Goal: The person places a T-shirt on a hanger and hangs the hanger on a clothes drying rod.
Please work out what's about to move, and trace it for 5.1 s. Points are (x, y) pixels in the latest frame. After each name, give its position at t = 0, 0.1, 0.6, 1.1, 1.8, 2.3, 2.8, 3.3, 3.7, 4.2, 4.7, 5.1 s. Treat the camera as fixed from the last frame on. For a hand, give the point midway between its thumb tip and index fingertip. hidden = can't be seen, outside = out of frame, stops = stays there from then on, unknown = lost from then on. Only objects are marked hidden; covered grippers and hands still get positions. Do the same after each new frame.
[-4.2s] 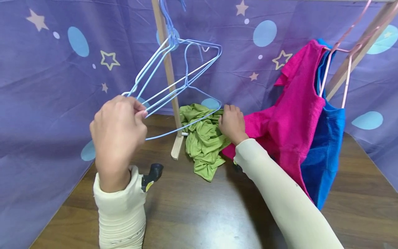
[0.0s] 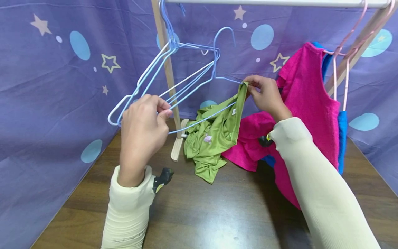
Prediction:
green T-shirt: (213, 136) (213, 135) (213, 135) (213, 135) (213, 137) (214, 137) (214, 138) (214, 138) (213, 138) (213, 138) (213, 139) (230, 134)
light blue wire hanger: (210, 97) (210, 97) (214, 97) (215, 97) (221, 102) (223, 105) (224, 105) (225, 106) (230, 104) (233, 104) (235, 104) (234, 101)
left hand: (164, 111) (164, 111) (169, 112) (169, 112) (173, 113) (175, 114) (176, 115) (177, 115) (181, 117) (186, 120) (191, 117) (224, 128)
right hand: (240, 85) (241, 85) (238, 84) (240, 85) (241, 91) (243, 94) (244, 95) (242, 95) (246, 92) (242, 93) (244, 94) (248, 94)

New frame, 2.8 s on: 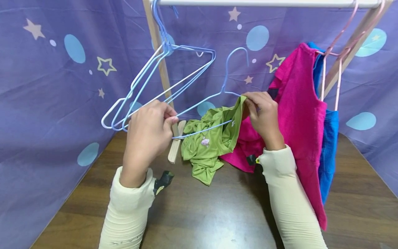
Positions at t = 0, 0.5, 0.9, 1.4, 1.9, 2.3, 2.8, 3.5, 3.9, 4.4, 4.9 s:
green T-shirt: (210, 139) (210, 139) (209, 139) (209, 140) (209, 140) (225, 135) (214, 123) (211, 130) (219, 129) (211, 133) (209, 135)
light blue wire hanger: (218, 107) (220, 107) (224, 105) (228, 106) (229, 105) (229, 103) (230, 102) (234, 100) (236, 98) (243, 94) (243, 95)
left hand: (170, 117) (172, 117) (175, 119) (181, 122) (185, 119) (218, 129) (228, 138) (223, 149) (211, 141) (200, 135) (202, 131)
right hand: (239, 96) (237, 96) (241, 93) (237, 94) (239, 95) (242, 95) (241, 94) (244, 93) (246, 92) (252, 92) (251, 91)

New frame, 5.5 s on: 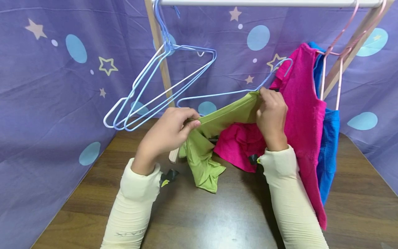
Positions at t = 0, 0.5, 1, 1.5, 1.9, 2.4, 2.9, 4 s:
green T-shirt: (206, 133) (200, 132) (200, 134) (201, 133) (199, 129) (196, 129) (195, 131) (196, 135)
light blue wire hanger: (246, 95) (246, 96) (243, 102) (242, 100) (245, 97) (246, 96) (244, 97) (233, 101)
left hand: (196, 124) (185, 122) (190, 124) (189, 121) (181, 118) (174, 114) (182, 114) (178, 111)
right hand: (259, 95) (260, 97) (252, 99) (253, 96) (258, 95) (259, 95) (257, 95) (245, 96)

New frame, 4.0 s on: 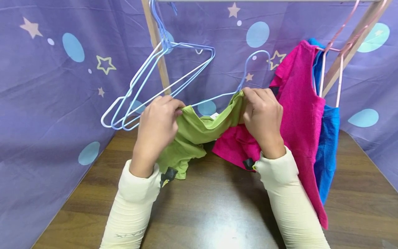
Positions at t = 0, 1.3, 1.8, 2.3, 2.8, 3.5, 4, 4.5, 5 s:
green T-shirt: (195, 134) (199, 133) (197, 124) (195, 122) (196, 125) (199, 128) (198, 128) (194, 126) (189, 123)
light blue wire hanger: (232, 100) (226, 107) (236, 98) (240, 96) (235, 98) (224, 105) (217, 107) (210, 105) (200, 99)
left hand: (177, 110) (191, 111) (180, 98) (165, 95) (174, 102) (185, 106) (188, 106) (179, 103) (169, 98)
right hand: (244, 94) (233, 103) (243, 96) (246, 95) (242, 95) (229, 102) (221, 103) (221, 102) (238, 100)

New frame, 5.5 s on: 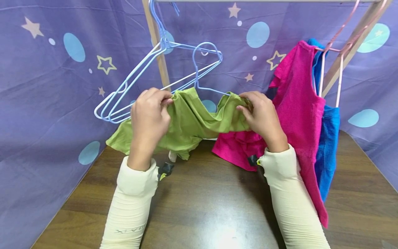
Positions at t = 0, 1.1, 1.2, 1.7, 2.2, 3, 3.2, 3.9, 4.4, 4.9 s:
green T-shirt: (188, 122) (197, 128) (198, 128) (198, 130) (194, 126) (191, 122) (193, 121) (194, 125) (192, 124) (189, 127)
light blue wire hanger: (198, 98) (214, 105) (217, 106) (220, 107) (227, 102) (237, 98) stops
left hand: (166, 97) (184, 104) (186, 105) (184, 109) (175, 110) (153, 103) (161, 101) (172, 105) (162, 106) (160, 110)
right hand: (235, 102) (224, 98) (220, 100) (223, 101) (231, 96) (241, 91) stops

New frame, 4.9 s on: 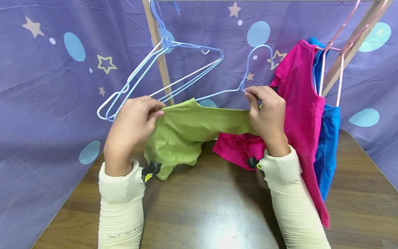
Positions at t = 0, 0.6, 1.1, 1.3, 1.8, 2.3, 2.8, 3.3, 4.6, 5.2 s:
green T-shirt: (190, 127) (194, 133) (194, 132) (194, 132) (195, 131) (196, 131) (197, 132) (198, 135) (205, 128) (209, 131)
light blue wire hanger: (237, 98) (225, 102) (226, 102) (226, 101) (226, 99) (227, 99) (228, 100) (229, 104) (235, 81) (233, 74)
left hand: (161, 110) (181, 109) (177, 109) (176, 108) (176, 107) (177, 108) (179, 110) (183, 114) (176, 117) (169, 112)
right hand: (240, 91) (230, 95) (230, 94) (234, 91) (216, 105) (211, 101) (222, 95) (227, 95) (236, 67) (232, 57)

